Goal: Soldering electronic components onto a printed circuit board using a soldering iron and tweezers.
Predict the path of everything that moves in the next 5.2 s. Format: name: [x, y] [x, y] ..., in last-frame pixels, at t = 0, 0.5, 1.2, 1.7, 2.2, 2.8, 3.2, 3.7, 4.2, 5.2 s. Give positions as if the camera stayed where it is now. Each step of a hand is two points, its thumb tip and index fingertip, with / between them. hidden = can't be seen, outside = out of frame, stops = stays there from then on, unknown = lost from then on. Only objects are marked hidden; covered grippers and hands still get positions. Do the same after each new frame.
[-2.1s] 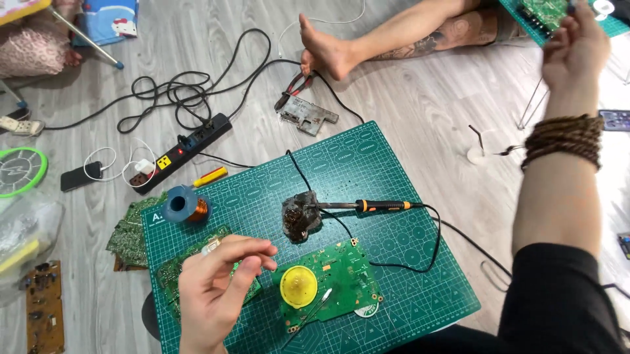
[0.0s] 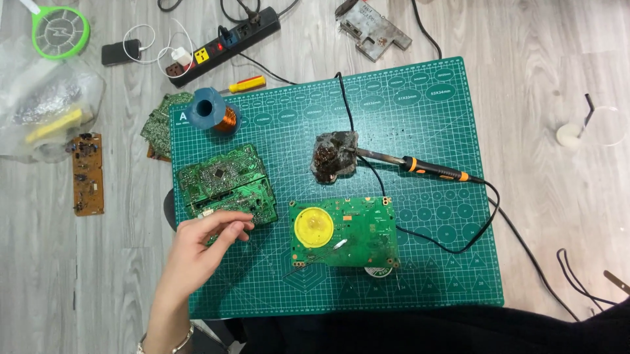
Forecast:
black and orange soldering iron: [413, 165] [413, 165] [413, 165] [406, 179] [427, 240] [417, 306] [418, 313] [415, 321] [409, 326] [403, 339]
metal tweezers: [321, 258] [321, 258] [312, 275] [308, 277] [309, 276] [307, 282] [307, 281] [309, 275] stops
left hand: [241, 227]/[251, 217] [297, 273]/[294, 259] [300, 302]/[294, 290] [298, 311]/[293, 301] [295, 309]/[294, 296] [296, 314]/[286, 303] [296, 313]/[288, 306] [299, 307]/[290, 300] stops

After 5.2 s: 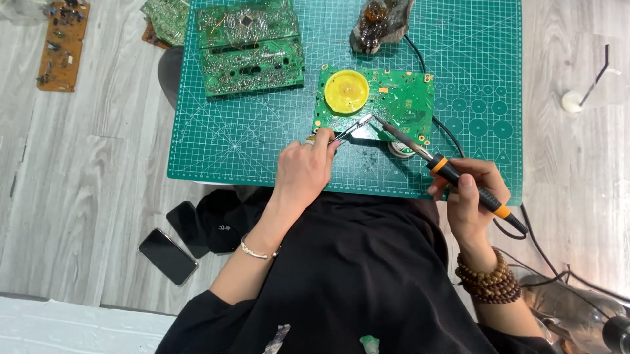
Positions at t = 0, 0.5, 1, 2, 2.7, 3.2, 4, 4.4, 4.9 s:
black and orange soldering iron: [443, 168] [431, 169] [429, 169] [422, 173] [422, 172] [415, 172] stops
right hand: [467, 174]/[451, 161] [451, 177]/[441, 163] [446, 179]/[439, 165] [439, 180]/[429, 167] [436, 184]/[427, 169] [429, 181]/[422, 168] [418, 180]/[417, 168] stops

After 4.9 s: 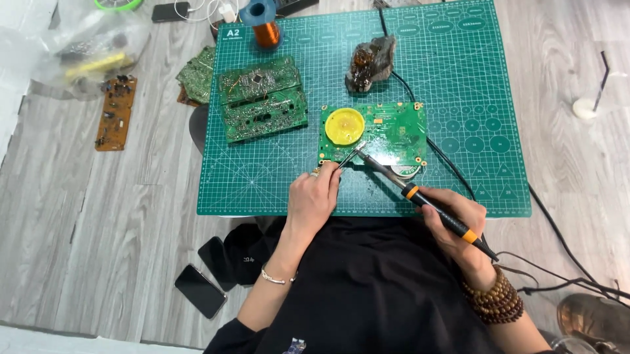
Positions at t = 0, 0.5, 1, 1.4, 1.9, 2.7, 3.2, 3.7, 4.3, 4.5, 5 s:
black and orange soldering iron: [414, 195] [415, 193] [416, 190] [419, 188] [421, 187] [421, 184] [419, 187] [436, 183] [432, 183] [432, 183] [425, 188]
right hand: [422, 201]/[419, 188] [421, 202]/[420, 188] [421, 201]/[421, 188] [429, 198]/[428, 186] [431, 195]/[430, 184] [431, 193]/[428, 182] [428, 194]/[425, 183] [453, 187]/[442, 177] [448, 188]/[439, 176] [445, 188]/[437, 177] [437, 196]/[434, 183]

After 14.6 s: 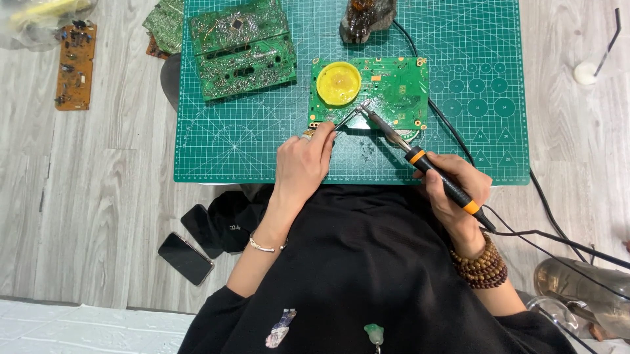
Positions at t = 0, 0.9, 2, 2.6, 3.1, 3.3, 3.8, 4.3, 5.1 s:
black and orange soldering iron: [419, 159] [417, 161] [422, 156] [419, 157] [415, 158] [418, 156] [422, 152] [422, 151] [424, 144]
metal tweezers: [344, 121] [343, 121] [342, 120] [342, 120] [342, 119] [343, 118] [344, 116] [345, 114] [339, 109]
right hand: [426, 167]/[426, 156] [422, 169]/[423, 160] [426, 166]/[427, 156] [423, 166]/[425, 156] [419, 167]/[421, 158] [424, 164]/[425, 156] [427, 162]/[428, 151] [425, 160]/[427, 152] [430, 156]/[429, 141]

